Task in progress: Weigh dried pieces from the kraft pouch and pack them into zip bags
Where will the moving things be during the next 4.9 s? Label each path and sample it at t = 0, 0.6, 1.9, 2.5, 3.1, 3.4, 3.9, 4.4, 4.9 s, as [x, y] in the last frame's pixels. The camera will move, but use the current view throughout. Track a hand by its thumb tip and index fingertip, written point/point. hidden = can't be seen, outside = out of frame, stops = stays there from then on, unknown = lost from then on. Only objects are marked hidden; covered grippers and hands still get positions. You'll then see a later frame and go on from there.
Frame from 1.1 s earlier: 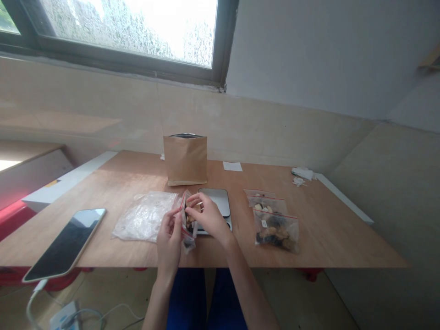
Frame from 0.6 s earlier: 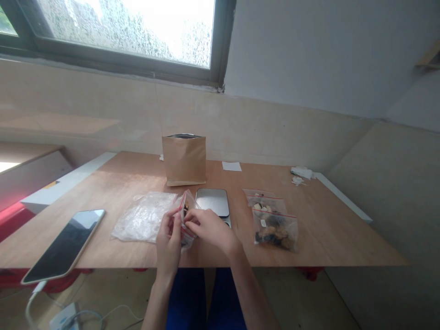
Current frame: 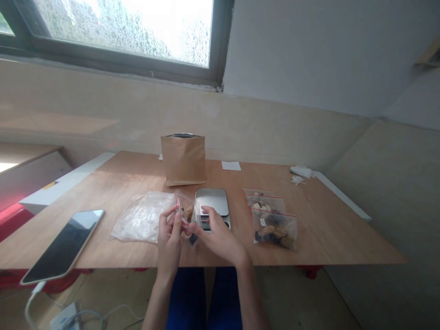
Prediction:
clear zip bag of dried pieces: [187, 223] [200, 228] [201, 236] [202, 234] [204, 232] [206, 231] [203, 231] [201, 231] [206, 230]
left hand: [182, 213]/[179, 208] [180, 213]/[174, 205] [174, 215]/[177, 219] [179, 216]/[182, 222] [180, 214]/[184, 220] [183, 213]/[186, 220] [179, 212]/[184, 222] [178, 213]/[183, 221] [185, 215]/[188, 221]
right hand: [193, 223]/[198, 209] [209, 218]/[203, 221] [230, 213]/[222, 220] [233, 215]/[225, 219] [237, 213]/[227, 218] [238, 213]/[229, 218] [228, 217]/[225, 219] [226, 218]/[224, 219] [231, 216]/[229, 219]

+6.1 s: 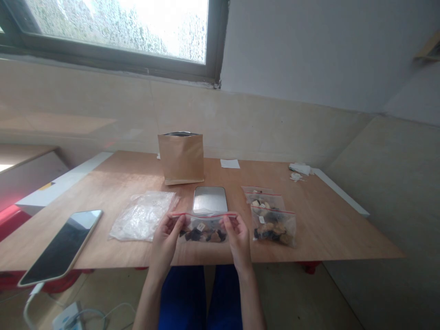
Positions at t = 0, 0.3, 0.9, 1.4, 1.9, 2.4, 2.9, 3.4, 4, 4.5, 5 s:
left hand: [187, 216]/[186, 217] [185, 215]/[184, 219] [188, 214]/[187, 219] [194, 217]/[192, 215] [193, 219]/[192, 218] [195, 220]/[194, 219] [197, 221]/[195, 221] [191, 219]/[189, 219] [189, 218]/[187, 216] [198, 224]/[198, 224] [200, 223]/[199, 225]
right hand: [225, 217]/[223, 217] [220, 219]/[219, 217] [222, 218]/[220, 215] [220, 219]/[219, 220] [218, 219]/[217, 221] [215, 222]/[214, 223] [213, 220]/[212, 223] [205, 224]/[204, 226] [205, 224]/[203, 224] [208, 223]/[207, 225] [209, 223]/[208, 224]

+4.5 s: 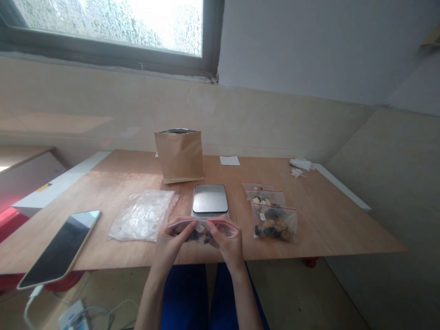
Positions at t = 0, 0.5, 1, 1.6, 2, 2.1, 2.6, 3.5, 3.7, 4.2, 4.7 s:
clear zip bag of dried pieces: [202, 232] [204, 232] [202, 232] [203, 232] [200, 232] [200, 232] [204, 232] [212, 231] [216, 233] [208, 235] [212, 233]
left hand: [198, 223]/[198, 222] [200, 222]/[199, 224] [201, 221]/[201, 221] [200, 220]/[200, 220] [186, 214]/[190, 227] [178, 212]/[185, 229] [165, 212]/[189, 211] [183, 214]/[192, 226] [204, 224]/[207, 225] [200, 222]/[200, 225] [197, 218]/[203, 230]
right hand: [208, 222]/[207, 224] [209, 221]/[208, 223] [203, 222]/[204, 223] [208, 220]/[207, 221] [216, 216]/[213, 219] [218, 215]/[214, 217] [239, 211]/[222, 225] [247, 211]/[230, 222] [245, 211]/[231, 225] [217, 223]/[218, 226] [231, 215]/[225, 220]

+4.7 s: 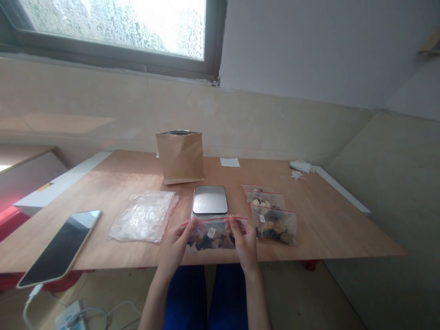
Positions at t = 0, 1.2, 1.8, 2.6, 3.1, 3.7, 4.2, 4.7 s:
clear zip bag of dried pieces: [212, 235] [256, 226] [252, 226] [229, 233] [243, 234] [270, 235] [266, 213] [267, 212]
left hand: [198, 219]/[203, 231] [182, 214]/[193, 223] [186, 213]/[196, 222] [204, 219]/[209, 221] [184, 214]/[187, 232] [179, 214]/[184, 226] [163, 153]/[156, 139] [169, 148]/[169, 152]
right hand: [232, 217]/[225, 222] [274, 216]/[268, 217] [268, 215]/[261, 220] [264, 214]/[245, 226] [280, 213]/[262, 230] [281, 225]/[290, 218] [268, 203]/[267, 199] [239, 220]/[230, 216]

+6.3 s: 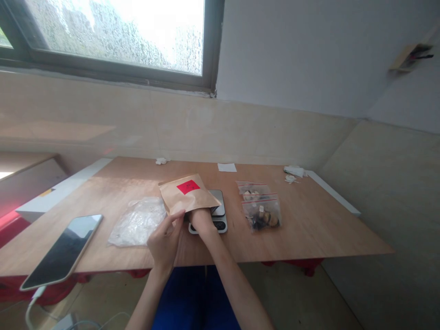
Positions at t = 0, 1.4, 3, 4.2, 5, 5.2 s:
kraft paper pouch: [188, 195] [186, 187] stops
handful of dried pieces: hidden hidden hidden hidden [196, 216] [210, 215]
left hand: [182, 216]/[182, 212] [177, 199]/[179, 196] [172, 203]/[177, 197] [172, 203]/[176, 198] [174, 202]/[177, 197] [170, 202]/[174, 196]
right hand: [183, 199]/[182, 188] [217, 202]/[214, 190] unknown

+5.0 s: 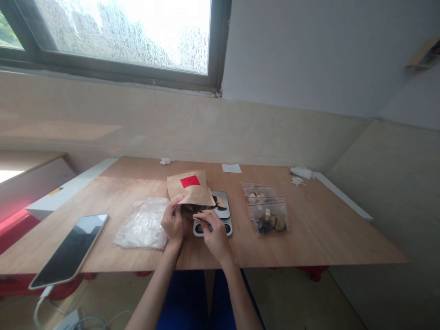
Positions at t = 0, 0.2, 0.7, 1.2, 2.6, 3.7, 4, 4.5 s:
handful of dried pieces: [200, 218] [214, 218] [214, 208] [218, 210] [215, 213] [210, 211] stops
left hand: [178, 204]/[181, 198] [174, 203]/[178, 197] [174, 203]/[177, 198] [174, 203]/[178, 198] [171, 203]/[174, 198] stops
right hand: [202, 219]/[193, 217] [214, 217]/[206, 214] [211, 211]/[207, 204] [215, 217]/[208, 211] [212, 217]/[213, 209] [178, 212]/[172, 214] [180, 206]/[177, 209] unknown

